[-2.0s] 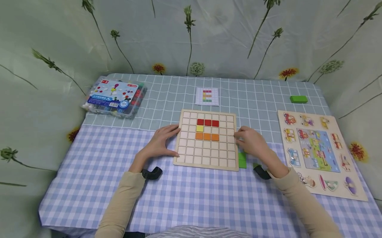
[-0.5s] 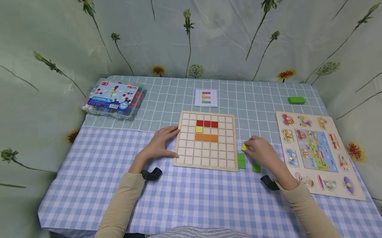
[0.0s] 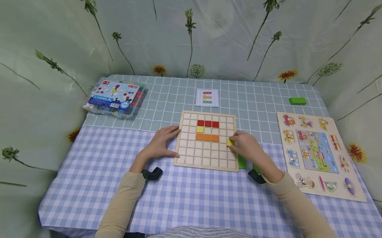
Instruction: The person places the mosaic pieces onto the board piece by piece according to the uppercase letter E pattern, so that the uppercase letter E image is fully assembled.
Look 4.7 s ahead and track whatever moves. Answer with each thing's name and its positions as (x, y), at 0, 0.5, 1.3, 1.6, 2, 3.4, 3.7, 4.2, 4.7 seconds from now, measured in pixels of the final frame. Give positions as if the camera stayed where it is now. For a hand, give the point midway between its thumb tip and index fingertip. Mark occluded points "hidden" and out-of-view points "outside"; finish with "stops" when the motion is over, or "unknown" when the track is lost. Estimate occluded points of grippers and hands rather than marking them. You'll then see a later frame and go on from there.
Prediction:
yellow square tile: (229, 143) (210, 143) (200, 144) stops
green square tile: (241, 159) (241, 159) (241, 159) (241, 159) (241, 159) (241, 159) (242, 157) (241, 156) (236, 149)
right hand: (229, 144) (209, 145) (199, 145) (195, 145) (199, 143) (241, 151) (241, 155) (242, 156) (235, 150)

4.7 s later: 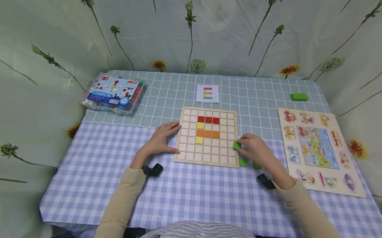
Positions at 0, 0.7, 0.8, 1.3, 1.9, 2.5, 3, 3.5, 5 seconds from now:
green square tile: (237, 145) (213, 144) (208, 144) (201, 147) stops
green square tile: (243, 163) (243, 163) (243, 163) (243, 163) (243, 163) (243, 163) (243, 163) (242, 161) (210, 149)
right hand: (236, 147) (212, 146) (207, 146) (199, 148) (197, 150) (212, 149) (236, 152) (240, 159) (208, 151)

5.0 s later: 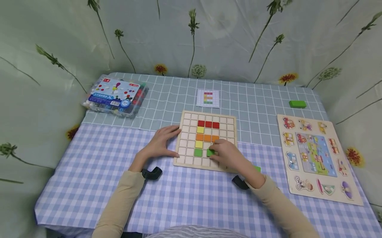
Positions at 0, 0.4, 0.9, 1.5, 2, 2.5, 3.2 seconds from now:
right hand: (208, 154) (205, 155) (206, 154) (236, 157) (255, 166) (255, 170) unknown

